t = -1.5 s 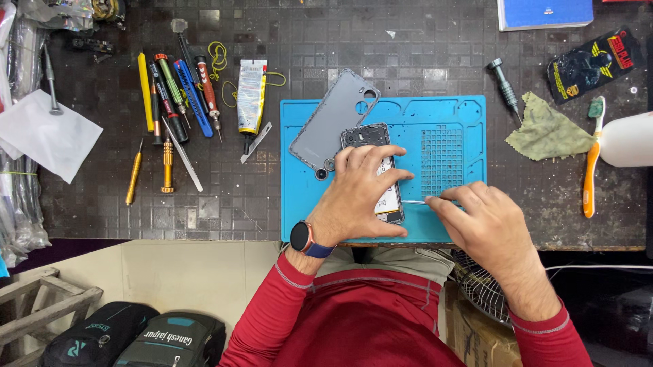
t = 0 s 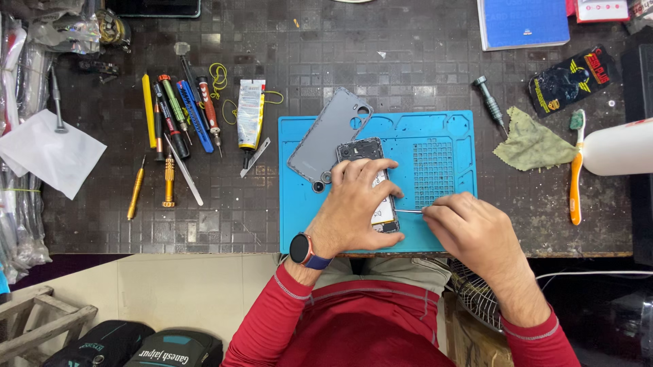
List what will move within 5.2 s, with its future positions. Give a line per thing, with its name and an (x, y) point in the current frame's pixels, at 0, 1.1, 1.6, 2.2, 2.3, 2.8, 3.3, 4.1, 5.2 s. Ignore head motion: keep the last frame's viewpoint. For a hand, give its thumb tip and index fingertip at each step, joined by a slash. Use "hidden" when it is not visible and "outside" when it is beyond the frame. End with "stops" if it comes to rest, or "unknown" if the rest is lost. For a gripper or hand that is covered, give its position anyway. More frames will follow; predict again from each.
left hand: (399, 237)/(396, 199) (393, 251)/(385, 217) (393, 251)/(386, 215) (394, 251)/(384, 213) (394, 251)/(386, 213) (394, 250)/(386, 212) (393, 250)/(385, 213) (393, 250)/(384, 213) (392, 249)/(379, 210)
right hand: (429, 220)/(432, 210) (421, 232)/(416, 219) (430, 229)/(419, 215) (422, 230)/(419, 216) (423, 229)/(420, 215) (425, 229)/(421, 214) (426, 227)/(423, 212) (425, 228)/(420, 213) (416, 229)/(419, 214)

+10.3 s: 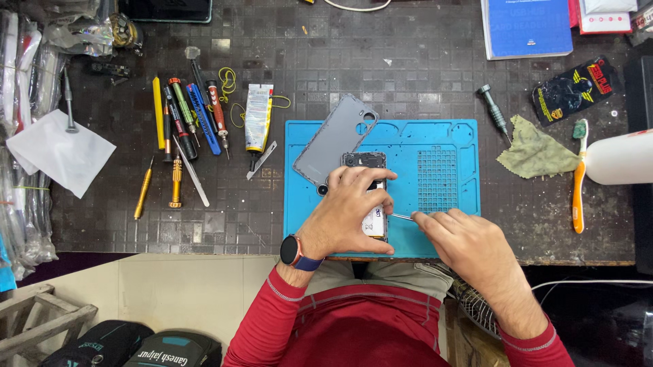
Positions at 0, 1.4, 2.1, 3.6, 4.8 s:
opened smartphone with exposed battery: (364, 200) (365, 199) (367, 206) (367, 206) (371, 214)
silver metal tweezers: (423, 221) (419, 231) (471, 246) (412, 244) (429, 249)
left hand: (393, 254)/(384, 215) (379, 225)/(377, 224) (335, 196)/(328, 197) (326, 165)/(308, 138) (360, 185)/(358, 168)
right hand: (431, 234)/(419, 213) (424, 238)/(419, 226) (471, 245)/(477, 248) (383, 257)/(413, 242) (406, 274)/(430, 239)

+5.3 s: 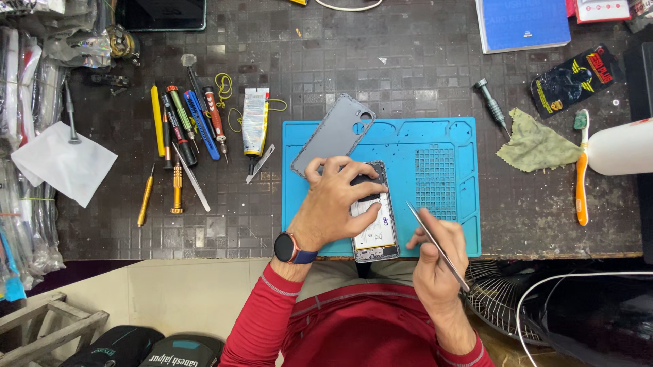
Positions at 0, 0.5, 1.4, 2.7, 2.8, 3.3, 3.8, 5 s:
silver metal tweezers: (439, 248) (429, 229) (418, 240) (419, 240) (419, 241) (415, 238) (414, 234) (430, 224)
left hand: (378, 208)/(383, 193) (382, 207)/(383, 192) (381, 207)/(383, 193) (382, 205)/(385, 190) (382, 206)/(384, 191) (382, 206)/(383, 191) (382, 206)/(385, 190) (398, 206)/(402, 191)
right hand: (423, 245)/(420, 215) (406, 219)/(418, 218) (397, 215)/(413, 222) (399, 216)/(414, 223) (399, 216)/(414, 225) (396, 212)/(412, 221) (396, 211)/(411, 218) (409, 210)/(419, 214)

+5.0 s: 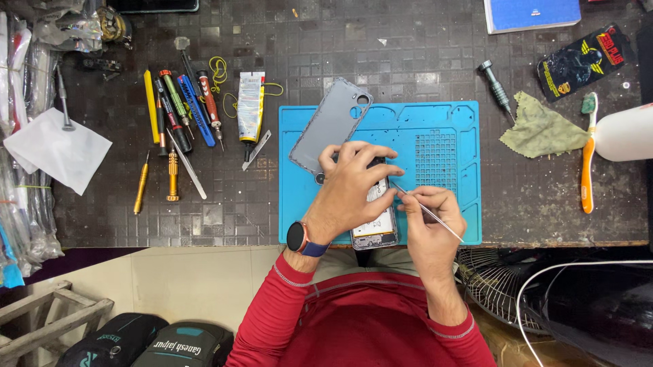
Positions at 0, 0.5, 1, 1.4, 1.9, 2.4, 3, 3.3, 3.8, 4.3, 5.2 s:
silver metal tweezers: (426, 211) (419, 217) (415, 216) (415, 216) (414, 223) (412, 221) (414, 218) (412, 215) (423, 213) (426, 210) (429, 192)
left hand: (393, 193)/(398, 178) (380, 193)/(392, 160) (380, 195)/(390, 158) (382, 194)/(390, 161) (382, 193)/(391, 166) (382, 193)/(391, 165) (384, 195)/(391, 165) (383, 195)/(391, 166) (383, 195)/(391, 165) (389, 192)/(395, 176) (393, 182)/(395, 182)
right hand: (405, 197)/(416, 201) (400, 200)/(416, 201) (394, 196)/(412, 205) (395, 195)/(413, 206) (395, 199)/(414, 211) (393, 197)/(410, 206) (395, 195)/(409, 203) (395, 193)/(409, 201) (399, 194)/(417, 198) (400, 196)/(408, 189) (416, 199)/(418, 187)

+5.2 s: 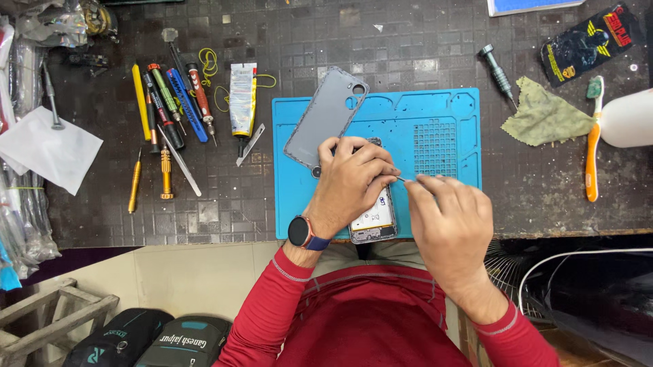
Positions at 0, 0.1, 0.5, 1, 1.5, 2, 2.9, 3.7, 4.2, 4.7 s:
silver metal tweezers: (428, 188) (429, 184) (428, 176) (424, 171) (422, 169) (422, 173) (424, 171) (462, 195) (432, 216) (430, 220)
left hand: (391, 178)/(393, 177) (390, 177)/(391, 176) (400, 198)/(395, 156) (398, 198)/(394, 156) (397, 198)/(391, 157) (398, 199)/(390, 157) (389, 174)/(389, 162) (343, 167)/(344, 177) (321, 147)/(305, 151) (342, 160)/(338, 146)
right hand: (415, 195)/(416, 183) (418, 189)/(410, 175) (425, 177)/(416, 169) (427, 175)/(417, 165) (420, 175)/(421, 165) (417, 175)/(421, 169) (420, 176)/(429, 167) (457, 194)/(469, 188) (421, 224)/(433, 214) (415, 243)/(419, 217)

